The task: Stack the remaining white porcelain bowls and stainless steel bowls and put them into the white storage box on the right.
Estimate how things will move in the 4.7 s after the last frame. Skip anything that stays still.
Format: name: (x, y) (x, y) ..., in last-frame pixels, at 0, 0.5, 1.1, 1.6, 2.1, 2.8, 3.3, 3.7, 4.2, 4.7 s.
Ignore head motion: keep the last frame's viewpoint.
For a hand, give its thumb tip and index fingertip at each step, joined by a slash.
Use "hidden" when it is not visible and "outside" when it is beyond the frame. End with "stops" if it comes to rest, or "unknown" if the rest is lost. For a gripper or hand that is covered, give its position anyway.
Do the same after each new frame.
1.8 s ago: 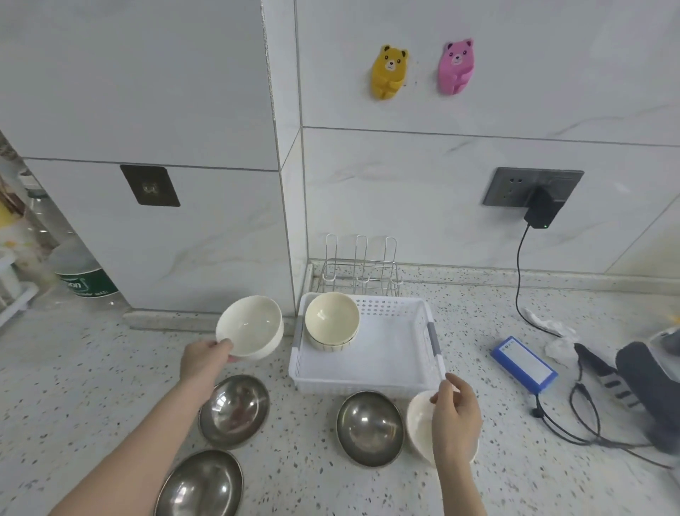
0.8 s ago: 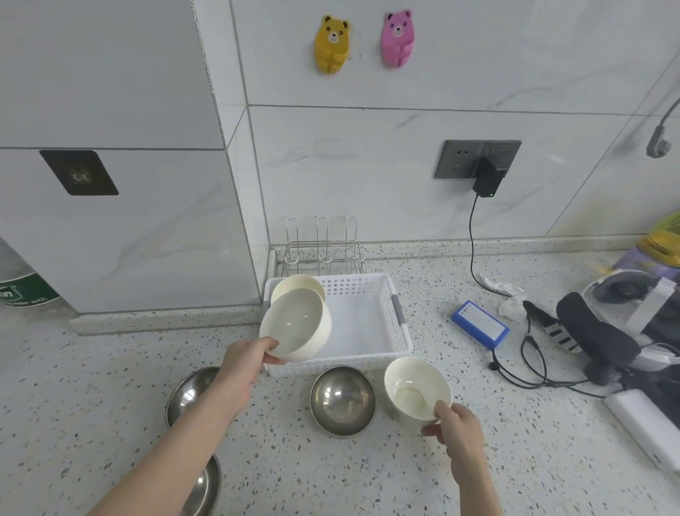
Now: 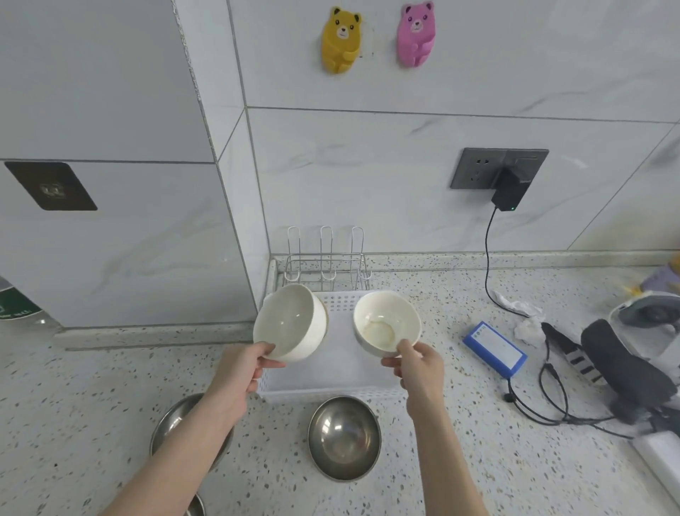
white porcelain bowl: (290, 322) (306, 312) (314, 304) (344, 314) (371, 315) stops
white porcelain bowl: (387, 322) (369, 324) (366, 327) (373, 337) stops
left hand: (269, 349)/(275, 351) (285, 328)/(290, 332) (295, 320)/(299, 322) (317, 323)/(321, 330) (344, 312)/(342, 306) (358, 317)/(340, 293) (349, 312)/(339, 302) (294, 327)/(295, 311) (210, 380)/(213, 367) (163, 445)/(158, 450)
right hand: (402, 347)/(397, 343) (380, 340)/(372, 345) (381, 338)/(378, 352) (402, 312)/(387, 325) (395, 328)/(393, 320) (398, 318)/(395, 327) (388, 313)/(391, 328) (379, 338)/(370, 352) (377, 351)/(365, 354) (377, 433)/(385, 421)

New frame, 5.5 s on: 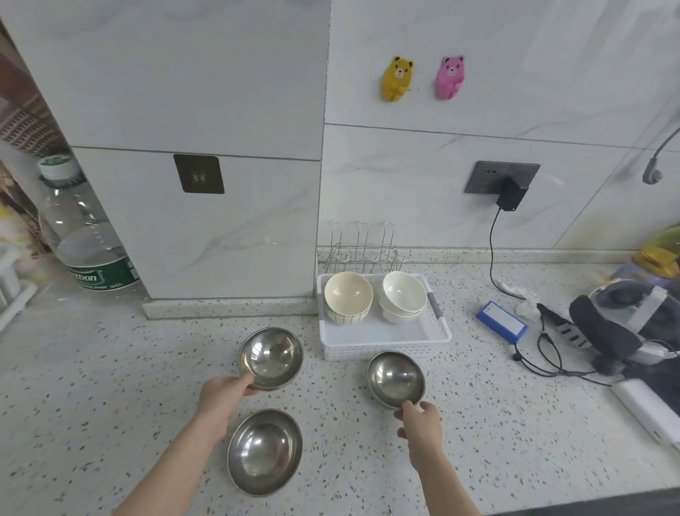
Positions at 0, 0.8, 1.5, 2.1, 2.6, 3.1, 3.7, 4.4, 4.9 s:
stainless steel bowl: (396, 380) (432, 378) (435, 320) (426, 322) (416, 320) (414, 325) stops
stainless steel bowl: (271, 357) (319, 356) (357, 319) (361, 322) (348, 318) (347, 321) (348, 313) (359, 317) (361, 320)
left hand: (251, 376)/(251, 384) (303, 373)/(292, 340) (347, 328)/(329, 311) (349, 327)/(332, 316) (335, 325)/(322, 314) (332, 326)/(318, 315) (334, 312)/(330, 308) (342, 308)/(341, 321) (347, 301)/(340, 310)
right hand: (406, 409)/(422, 403) (446, 398)/(463, 391) (460, 311)/(458, 318) (440, 299)/(444, 311) (429, 308)/(432, 315) (431, 322)/(430, 329) (415, 281)/(413, 278) (380, 300)/(375, 304) (371, 303)/(377, 316)

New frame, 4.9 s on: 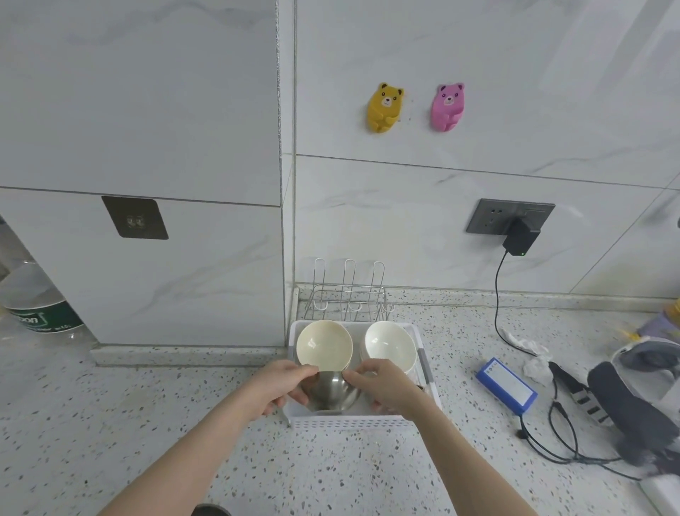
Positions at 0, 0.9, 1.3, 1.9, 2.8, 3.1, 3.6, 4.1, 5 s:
stainless steel bowl: (211, 511) (211, 511) (211, 511) (211, 511) (256, 451) (290, 428) (343, 373) (373, 355) (324, 365)
left hand: (316, 365)/(309, 373) (319, 397)/(314, 395) (309, 390)/(308, 387) outside/(183, 499) (225, 456)/(231, 457) (261, 434)/(263, 440) (301, 369)/(311, 382) (314, 404)/(324, 385) (311, 360)/(291, 338)
right hand: (342, 370)/(352, 385) (329, 394)/(343, 399) (340, 398)/(344, 380) (261, 490)/(258, 479) (296, 446)/(290, 428) (314, 451)/(315, 424) (363, 382)/(367, 376) (387, 344)/(394, 349) (335, 352)/(353, 361)

